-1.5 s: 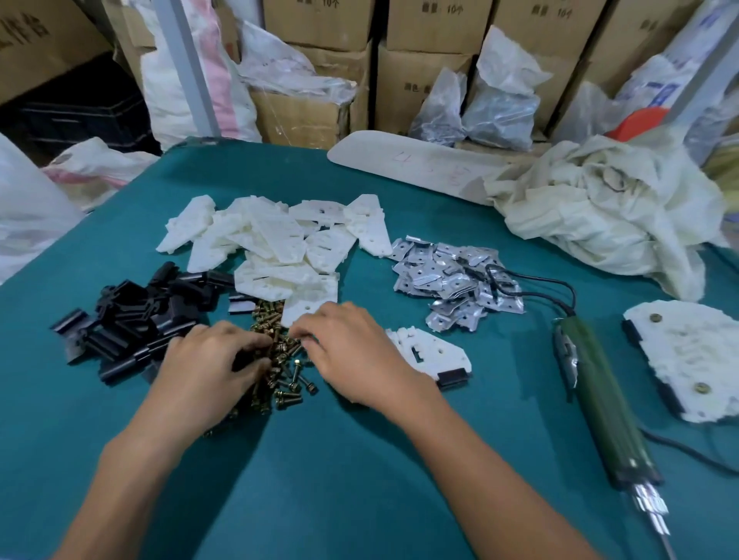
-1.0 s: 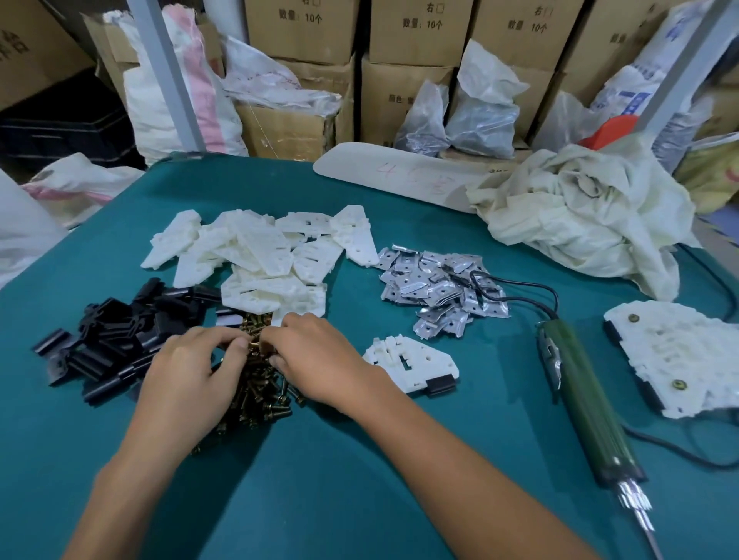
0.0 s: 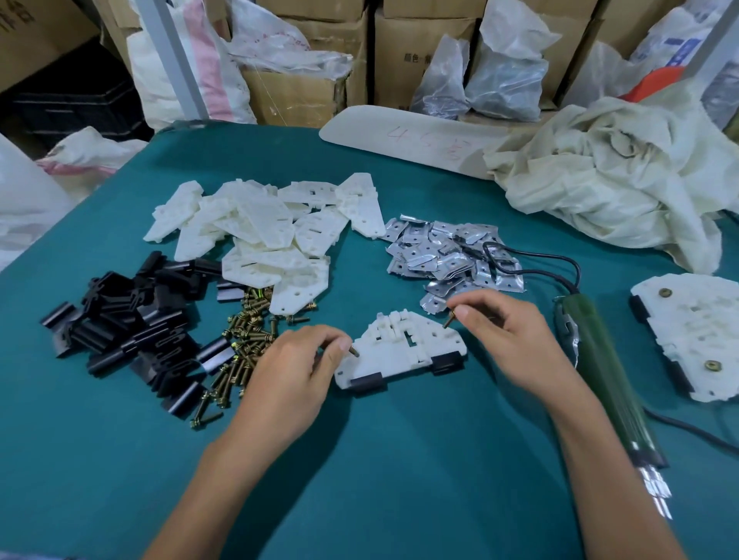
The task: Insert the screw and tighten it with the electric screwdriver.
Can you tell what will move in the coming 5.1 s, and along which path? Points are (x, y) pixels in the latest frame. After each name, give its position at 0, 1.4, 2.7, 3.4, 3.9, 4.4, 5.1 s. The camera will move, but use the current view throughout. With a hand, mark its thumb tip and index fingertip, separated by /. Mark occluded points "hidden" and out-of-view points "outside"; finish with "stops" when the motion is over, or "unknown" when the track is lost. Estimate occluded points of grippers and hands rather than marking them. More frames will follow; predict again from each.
white plastic plate with black pads fitted: (400, 350) (397, 348) (424, 361) (421, 363) stops
green electric screwdriver: (608, 379) (608, 379) (656, 314) (555, 206) (559, 206) (535, 208) (563, 207)
brass screw: (449, 319) (436, 329) (458, 353) stops
left hand: (342, 338)/(349, 345) (366, 356)/(366, 331) (442, 397)/(425, 315) (440, 397)/(423, 316) (440, 396)/(423, 316) (440, 394)/(422, 315) (441, 397)/(439, 317)
right hand: (458, 309)/(449, 307) (437, 332)/(430, 323) (697, 278)/(627, 295) (474, 215)/(489, 237) (474, 220)/(484, 249) (459, 235)/(474, 254) (495, 207)/(495, 244)

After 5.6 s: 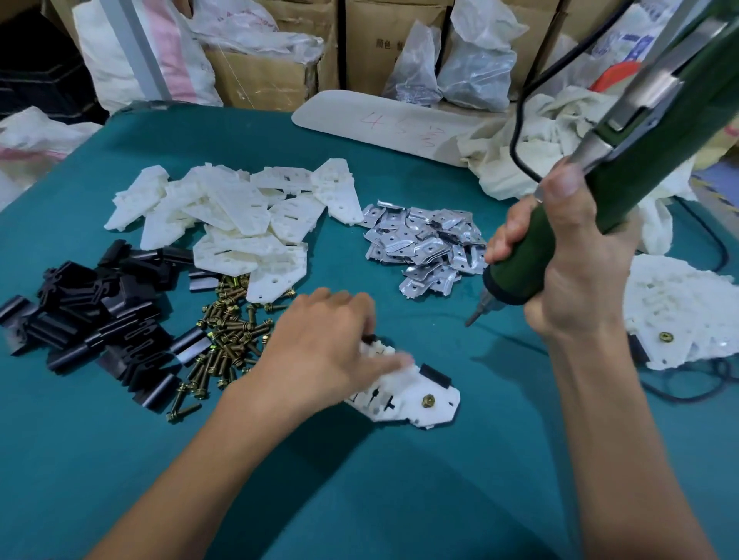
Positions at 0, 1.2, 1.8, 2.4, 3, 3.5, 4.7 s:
white plastic plate with black pads fitted: (395, 389) (403, 345) (404, 341) (401, 345) (398, 331) (407, 315) (633, 284)
green electric screwdriver: (624, 173) (543, 184) (550, 170) (603, 181) (512, 350) (553, 349) (553, 349)
brass screw: (428, 401) (435, 337) (432, 334) (432, 340) (426, 318) (437, 283) hidden
left hand: (411, 356)/(368, 330) (426, 368)/(401, 315) (423, 365)/(401, 314) (424, 373)/(403, 318) (421, 353)/(395, 301) (358, 291)/(393, 285) (314, 247)/(306, 228)
right hand: (556, 149)/(535, 197) (463, 206)/(474, 229) (479, 176)/(474, 214) (553, 175)/(547, 199) (494, 341)/(528, 336) (407, 331)/(415, 303) (526, 326)/(560, 289)

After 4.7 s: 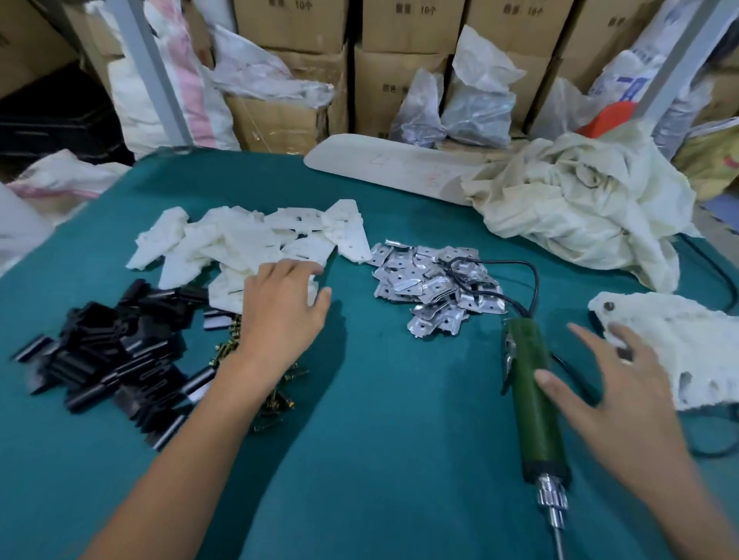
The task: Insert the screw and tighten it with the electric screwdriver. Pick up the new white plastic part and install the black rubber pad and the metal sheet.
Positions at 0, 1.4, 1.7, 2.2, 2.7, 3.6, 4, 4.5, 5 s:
white plastic plate with black pads fitted: (641, 328) (615, 340) (600, 336) (643, 343) (601, 356) stops
white plastic plate: (307, 252) (376, 323) (387, 339) (412, 371) (418, 366) (445, 377) (403, 444) (396, 441) (395, 441)
left hand: (325, 287)/(317, 269) (316, 324)/(326, 315) (328, 345)/(338, 334) (364, 394)/(377, 373) (372, 414)/(380, 377) (448, 472)/(426, 385) (372, 445)/(365, 433) (203, 389)/(189, 369) (183, 394)/(185, 365)
right hand: (535, 368)/(568, 330) (646, 360)/(613, 342) (576, 356)/(605, 354) (676, 359)/(674, 333) (467, 374)/(469, 340) (476, 341)/(481, 350) (416, 388)/(416, 361) (418, 385)/(416, 375) (422, 378)/(418, 372)

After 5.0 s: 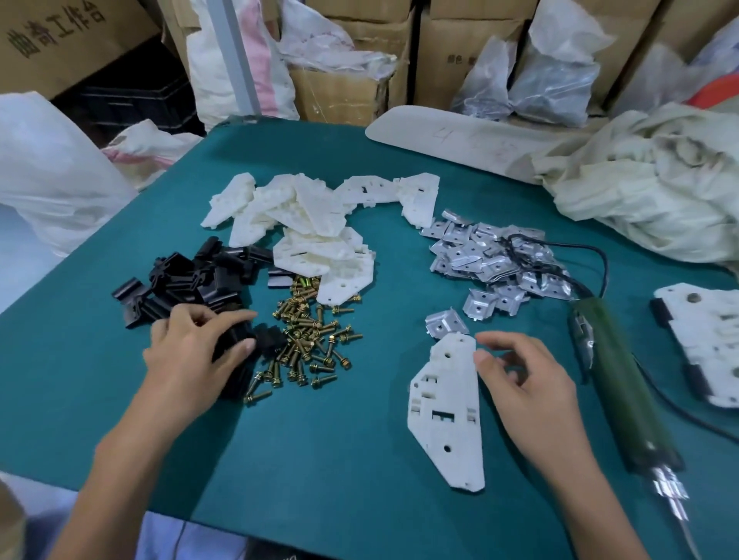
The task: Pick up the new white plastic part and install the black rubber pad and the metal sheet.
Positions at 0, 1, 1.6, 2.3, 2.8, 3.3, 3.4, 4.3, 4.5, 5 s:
white plastic plate: (446, 410) (447, 414) (447, 414) (459, 402) (464, 405) (463, 416) (462, 407) (426, 334) (435, 343) (430, 368)
black rubber pad: hidden (449, 347) (483, 369) (482, 354) (472, 352) (477, 351) (478, 351) (423, 277) (434, 289) (433, 318)
black rubber pad: (268, 339) (268, 339) (268, 339) (268, 339) (268, 339) (372, 337) (384, 340) (482, 353) (481, 371) (460, 408)
left hand: (249, 343)/(251, 317) (381, 322)/(382, 298) (277, 337)/(284, 314) (467, 375)/(446, 347) (469, 372)/(461, 329) (472, 376)/(463, 340) (465, 370)/(458, 330) (419, 302)/(409, 280) (429, 313)/(417, 290) (424, 336)/(411, 305)
right hand: (478, 354)/(475, 347) (462, 347)/(443, 319) (489, 355)/(487, 346) (487, 345)/(482, 342) (478, 347)/(481, 334) (377, 343)/(356, 337) (383, 312)/(375, 311) (488, 345)/(471, 333) (481, 366)/(464, 358) (472, 368)/(472, 361)

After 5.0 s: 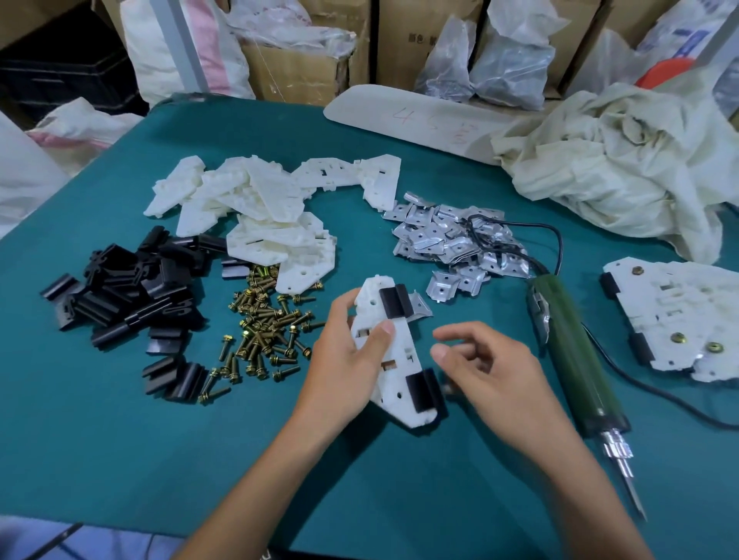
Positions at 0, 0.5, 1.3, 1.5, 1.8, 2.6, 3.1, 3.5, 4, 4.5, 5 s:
white plastic plate: (394, 352) (401, 406) (401, 406) (401, 406) (401, 406) (402, 398) (409, 380) (407, 383) (417, 380) (417, 380) (426, 375)
black rubber pad: (396, 301) (432, 357) (432, 357) (432, 357) (437, 360) (438, 347) (454, 329) stops
black rubber pad: (424, 390) (426, 452) (426, 452) (426, 452) (426, 452) (426, 443) (427, 431) (425, 434) (443, 421) (444, 418) (451, 419)
silver metal sheet: (418, 306) (417, 304) (406, 300) (401, 300) (424, 336) (421, 339) (434, 326) (435, 330) (430, 327) stops
silver metal sheet: (442, 285) (442, 285) (442, 285) (442, 285) (442, 285) (442, 285) (442, 285) (442, 285) (442, 285) (416, 286) (423, 408)
left hand: (387, 321)/(373, 289) (413, 295)/(393, 263) (399, 309)/(397, 254) (393, 310)/(396, 253) (404, 348)/(424, 273) (403, 354)/(430, 282) (424, 340)/(426, 333) (418, 340)/(414, 357) (415, 278)/(405, 291) (419, 303)/(416, 259) (428, 433)/(447, 360)
right hand: (435, 350)/(434, 342) (456, 289)/(449, 286) (467, 322)/(460, 326) (465, 334)/(456, 338) (459, 352)/(440, 341) (442, 347)/(434, 334) (449, 334)/(447, 320) (454, 337)/(447, 323) (456, 322)/(458, 317) (506, 382)/(497, 372) (460, 413)/(446, 404)

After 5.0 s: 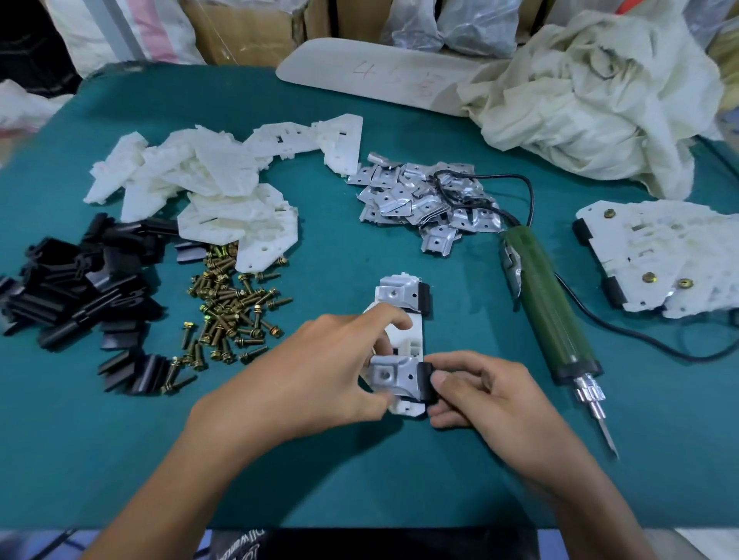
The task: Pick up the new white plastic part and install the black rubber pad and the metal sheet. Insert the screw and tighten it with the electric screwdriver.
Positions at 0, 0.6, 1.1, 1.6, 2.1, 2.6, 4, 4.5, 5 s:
white plastic plate: (398, 342) (407, 258) (397, 248) (390, 257) (393, 267) (394, 311) (388, 304) stops
black rubber pad: (424, 298) (448, 208) (438, 200) (425, 212) (417, 222) hidden hidden hidden hidden
black rubber pad: (426, 382) (441, 302) (433, 293) (422, 295) (431, 293) hidden hidden hidden hidden
silver metal sheet: (398, 293) (421, 203) (412, 192) (399, 205) (394, 215) hidden hidden hidden hidden
silver metal sheet: (394, 375) (415, 298) (409, 289) (396, 294) (406, 292) hidden hidden hidden hidden
brass screw: hidden hidden hidden hidden hidden hidden (207, 301) (168, 280) (170, 264)
left hand: (400, 399)/(415, 324) (399, 316)/(395, 266) (394, 302)/(388, 257) (377, 303)/(383, 270) (396, 309)/(390, 254) (392, 287)/(393, 283) (212, 305)/(203, 307) (179, 281)/(176, 269) (178, 268)/(174, 248)
right hand: (436, 375)/(421, 368) (430, 307)/(442, 293) (426, 296)/(433, 281) (420, 297)/(426, 283) (432, 293)/(430, 282) (496, 276)/(473, 276) (264, 290)/(247, 284) (237, 303)/(216, 303) (241, 299)/(230, 298)

